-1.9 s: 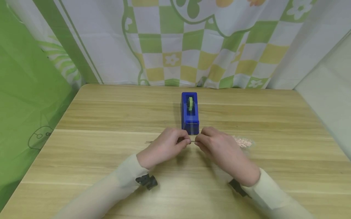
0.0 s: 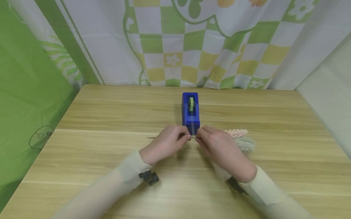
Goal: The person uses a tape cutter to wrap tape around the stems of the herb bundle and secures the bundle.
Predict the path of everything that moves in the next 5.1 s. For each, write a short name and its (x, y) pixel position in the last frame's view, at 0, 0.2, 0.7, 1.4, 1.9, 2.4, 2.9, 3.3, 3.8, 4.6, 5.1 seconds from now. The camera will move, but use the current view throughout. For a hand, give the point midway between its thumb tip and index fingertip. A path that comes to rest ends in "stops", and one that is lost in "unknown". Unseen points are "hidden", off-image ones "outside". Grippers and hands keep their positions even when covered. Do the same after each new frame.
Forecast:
green and pink herb bundle: (239, 139) (239, 139) (239, 137) (237, 132) (238, 131) (238, 135) (237, 134) (236, 130) (235, 130) stops
left hand: (192, 138) (192, 138) (193, 137) (193, 137) (192, 137) (192, 135) (192, 134) (193, 132) (193, 132) (190, 121) (192, 121)
right hand: (200, 139) (199, 139) (199, 138) (199, 137) (199, 136) (200, 135) (199, 135) (198, 133) stops

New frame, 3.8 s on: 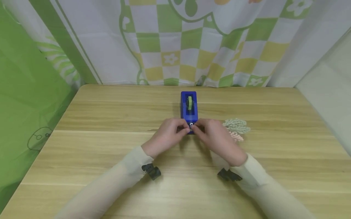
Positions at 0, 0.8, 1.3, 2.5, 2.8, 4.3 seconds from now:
left hand: (192, 131) (189, 120) (190, 120) (191, 120) (190, 120) (188, 118)

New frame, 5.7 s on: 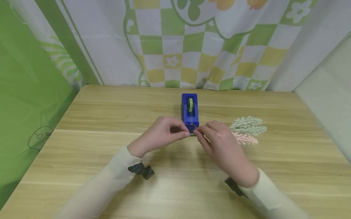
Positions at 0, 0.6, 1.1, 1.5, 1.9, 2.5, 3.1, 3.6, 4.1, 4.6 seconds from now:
green and pink herb bundle: (243, 130) (245, 133) (244, 132) (244, 133) (242, 139) (241, 140) (242, 141) (242, 139) (241, 142) (238, 146)
left hand: (191, 135) (191, 136) (191, 137) (192, 137) (192, 137) (192, 137) (192, 137) (192, 139) (189, 145) (187, 153)
right hand: (199, 133) (198, 134) (197, 136) (197, 136) (197, 137) (195, 138) (196, 138) (195, 139) (204, 147) (201, 152)

